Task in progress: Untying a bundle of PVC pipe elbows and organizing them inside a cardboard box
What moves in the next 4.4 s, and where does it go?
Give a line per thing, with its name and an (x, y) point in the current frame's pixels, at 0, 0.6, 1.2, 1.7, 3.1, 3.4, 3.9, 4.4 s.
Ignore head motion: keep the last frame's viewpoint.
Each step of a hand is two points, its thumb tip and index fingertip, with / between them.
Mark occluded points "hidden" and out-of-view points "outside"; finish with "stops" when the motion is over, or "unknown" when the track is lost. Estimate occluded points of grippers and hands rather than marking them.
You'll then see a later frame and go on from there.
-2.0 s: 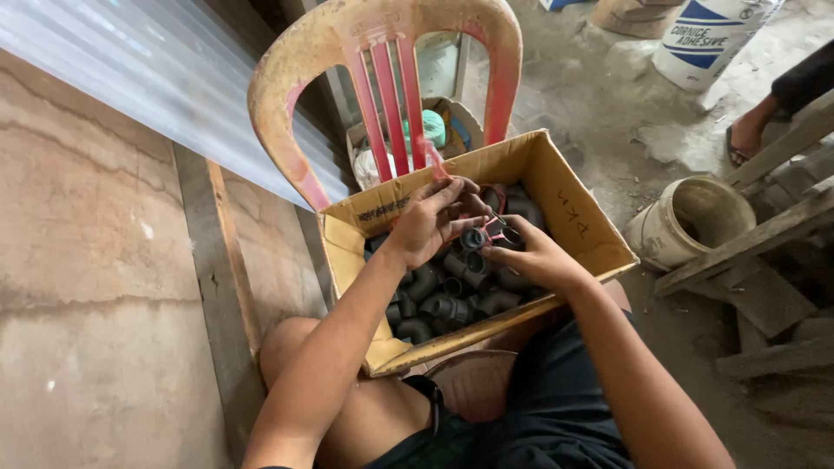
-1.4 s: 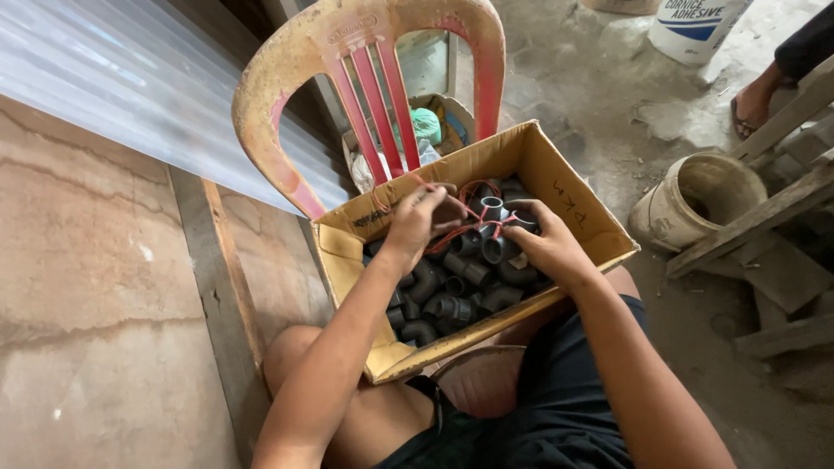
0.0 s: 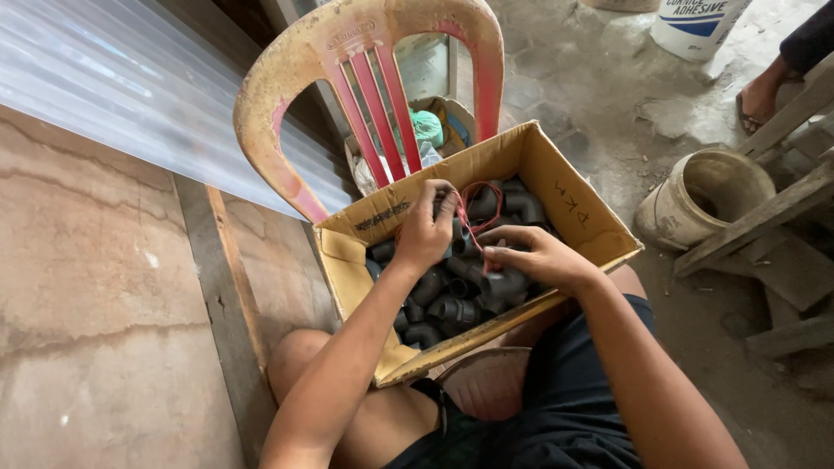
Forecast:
red plastic string: (470, 227) (474, 231) (476, 229) (476, 225) (471, 228) (493, 205) (471, 219) (461, 209)
grey PVC elbow: (499, 281) (481, 276) (464, 271) stops
grey PVC elbow: (456, 232) (465, 247) (461, 247) (465, 251) (452, 245) (438, 233) (450, 249) (432, 234)
left hand: (454, 196)/(456, 193) (476, 218)/(477, 214) (463, 219)/(464, 216) (469, 222)/(468, 220) (455, 208)/(455, 208) (432, 199)/(432, 198) (459, 210)/(460, 209) (425, 198)/(429, 200)
right hand: (480, 257)/(470, 247) (484, 243)/(483, 233) (498, 246)/(489, 230) (481, 261)/(482, 251) (482, 255)/(485, 236) (576, 209)/(574, 198) (471, 235)/(472, 224) (521, 213)/(570, 164)

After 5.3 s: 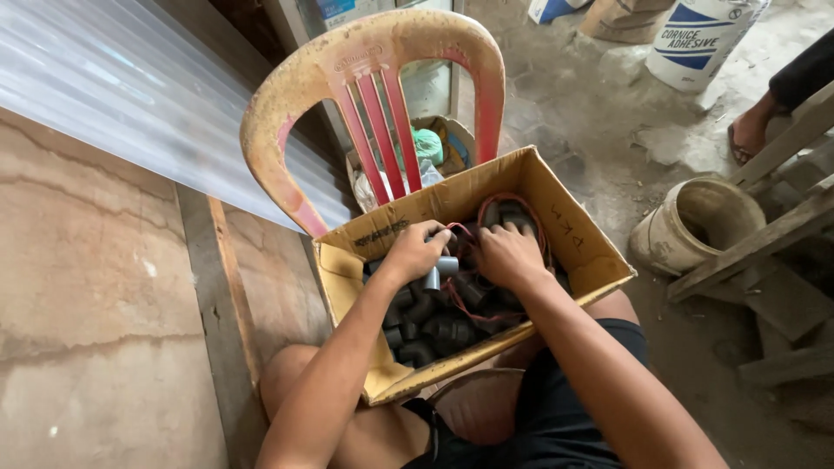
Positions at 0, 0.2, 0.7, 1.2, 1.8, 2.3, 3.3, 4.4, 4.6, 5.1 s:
red plastic string: (469, 236) (481, 230) (480, 233) (506, 207) (498, 228) (455, 253) (497, 227) (489, 227) (507, 224) (475, 227)
grey PVC elbow: (440, 268) (440, 265) (434, 256) (425, 253) (426, 249) (415, 241) (436, 252) (418, 244) (438, 254) (397, 226)
left hand: (449, 233)/(453, 238) (444, 229)/(450, 236) (431, 222)/(434, 226) (414, 217)/(417, 222) (427, 211)/(428, 216) (424, 198)/(427, 203) (433, 206)/(440, 212) (407, 194)/(413, 206) (439, 219)/(437, 221) (395, 200)/(391, 200)
right hand: (472, 251)/(482, 241) (477, 270)/(484, 243) (494, 262)/(494, 259) (557, 219)/(550, 208) (468, 280)/(485, 263) (460, 254)/(457, 263) (436, 275)/(438, 237) (435, 278)/(447, 230) (446, 273)/(455, 279) (536, 232)/(524, 257)

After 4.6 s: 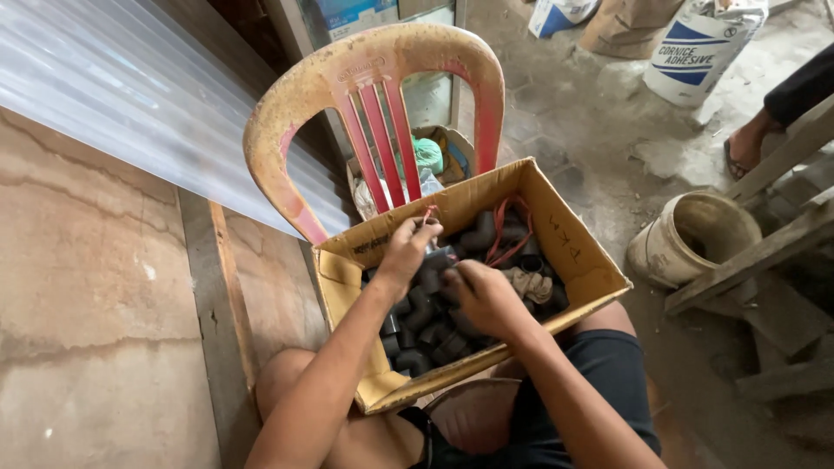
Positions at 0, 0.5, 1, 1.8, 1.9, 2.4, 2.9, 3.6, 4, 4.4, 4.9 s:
red plastic string: (506, 228) (474, 230) (478, 251) (449, 237) (453, 224) (451, 247) (512, 269) (508, 201) (473, 214) (473, 221) (464, 230)
grey PVC elbow: (473, 304) (473, 304) (473, 304) (473, 304) (473, 304) (473, 304) (473, 304) (465, 289) (460, 282) (470, 280) (392, 193)
grey PVC elbow: (438, 258) (396, 230) (422, 254) (394, 236) (380, 234) (392, 239) hidden hidden hidden hidden hidden
left hand: (439, 223)/(436, 225) (395, 204)/(391, 204) (428, 228)/(427, 218) (385, 212)/(381, 211) (368, 211)/(363, 208) (387, 216)/(382, 210) (411, 271)/(414, 268) (457, 272)/(463, 276) (423, 226)/(426, 234) (403, 223)/(406, 208) (404, 211)/(414, 208)
right hand: (445, 276)/(454, 283) (534, 237)/(523, 261) (459, 265)/(458, 271) (502, 240)/(485, 243) (537, 231)/(521, 238) (471, 263)/(466, 275) (550, 231)/(523, 229) (462, 262)/(465, 241) (455, 280)/(453, 278) (477, 252)/(469, 263) (521, 200)/(539, 157)

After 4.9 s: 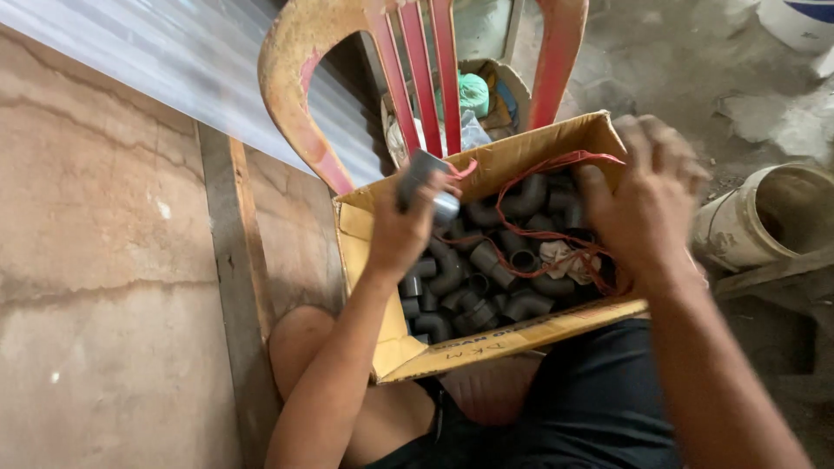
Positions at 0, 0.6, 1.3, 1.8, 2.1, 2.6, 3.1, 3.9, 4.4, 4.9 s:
red plastic string: (511, 208) (462, 230) (469, 265) (595, 253) (597, 250) (605, 251) (600, 256) (574, 246) (572, 245) (589, 253)
grey PVC elbow: (427, 186) (390, 176) (421, 185) (473, 220) (478, 233) (481, 219) (483, 237) (471, 273) (456, 266) (476, 267)
crumpled whitish rag: (568, 261) (568, 261) (541, 223) (497, 210) (491, 210) (504, 188) (497, 213) (485, 256) (482, 261) (496, 265)
left hand: (442, 179)/(453, 174) (375, 157)/(384, 155) (407, 169)/(423, 175) (469, 192)/(486, 190) (497, 210)/(515, 204) (482, 191)/(500, 182) (482, 224)/(510, 214) (492, 268)/(499, 254) (473, 270)/(478, 259) (491, 265)/(490, 256)
right hand: (586, 174)/(621, 120) (522, 195)/(509, 186) (555, 222)/(559, 209) (496, 230)/(501, 233) (511, 218)/(513, 223) (505, 195)/(509, 185) (501, 241)/(499, 200) (499, 263)/(481, 224) (481, 276)/(474, 236) (489, 256)/(475, 235)

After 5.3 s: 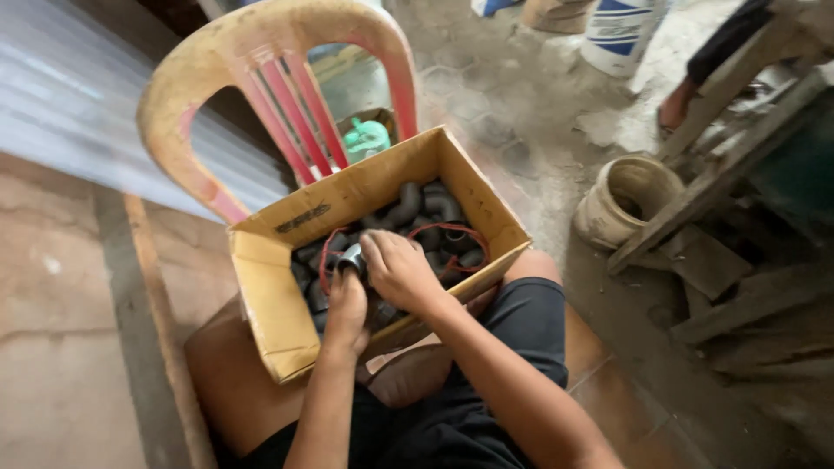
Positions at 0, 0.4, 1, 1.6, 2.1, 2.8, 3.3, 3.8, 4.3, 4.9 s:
red plastic string: (446, 229) (429, 221) (425, 225) (446, 224) (431, 224) (429, 229) (412, 235) (424, 227) (310, 266) (399, 237)
grey PVC elbow: (352, 261) hidden hidden (367, 250) hidden hidden (356, 262) (342, 262) stops
crumpled whitish rag: (364, 257) (365, 271) (366, 295) hidden hidden hidden (368, 295) (356, 287) (365, 279) (363, 277)
left hand: (354, 257)/(355, 248) (366, 264)/(363, 251) (366, 284)/(336, 243) (361, 249)/(361, 238) (332, 232)/(352, 228) (350, 242)/(377, 245) (345, 249)/(362, 251) (331, 246)/(353, 261) (336, 244)/(358, 263) (335, 252)/(356, 263)
right hand: (362, 244)/(360, 239) (349, 261)/(331, 249) (335, 303)/(334, 280) (396, 235)/(383, 233) (350, 272)/(336, 238) (350, 278)/(338, 235) (346, 273)/(338, 244) (348, 257)/(342, 211) (346, 265)/(338, 186) (441, 256)/(435, 211)

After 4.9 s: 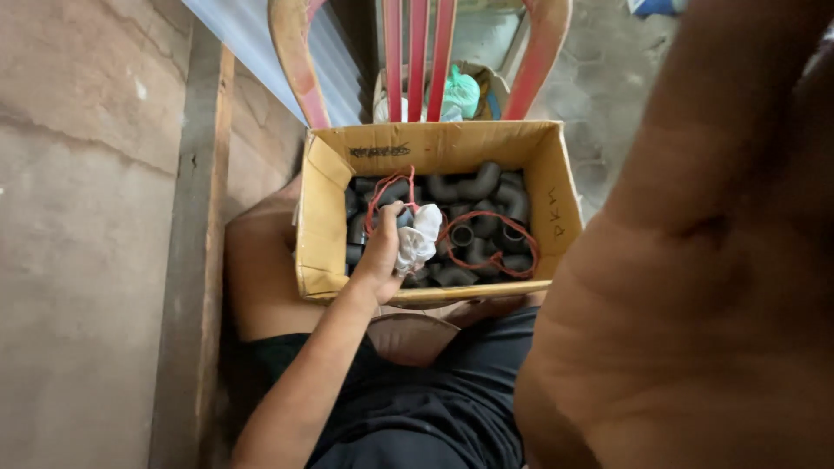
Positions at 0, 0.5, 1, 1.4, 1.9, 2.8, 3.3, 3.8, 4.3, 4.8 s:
red plastic string: (469, 219) (464, 218) (478, 220) (488, 221) (499, 225) (499, 225) (501, 224) (489, 223) (497, 223) (489, 222)
crumpled whitish rag: (418, 240) (418, 237) (413, 234) (419, 224) (425, 213) (418, 221) (418, 212) (405, 219) (414, 218) (405, 199)
left hand: (403, 204)/(418, 223) (401, 202)/(416, 224) (400, 198)/(413, 206) (412, 204)/(425, 204) (380, 181)/(400, 186) (384, 198)/(412, 213) (365, 189)/(407, 195) (382, 180)/(410, 192) (388, 183)/(413, 197) (383, 194)/(413, 201)
right hand: (494, 252)/(510, 208) (412, 264)/(431, 202) (393, 270)/(402, 217) (394, 232)/(400, 196) (423, 216)/(420, 211) (429, 222)/(422, 208) (425, 219)/(431, 207) (412, 237)/(416, 221) (418, 219)/(424, 213) (400, 235)/(402, 203)

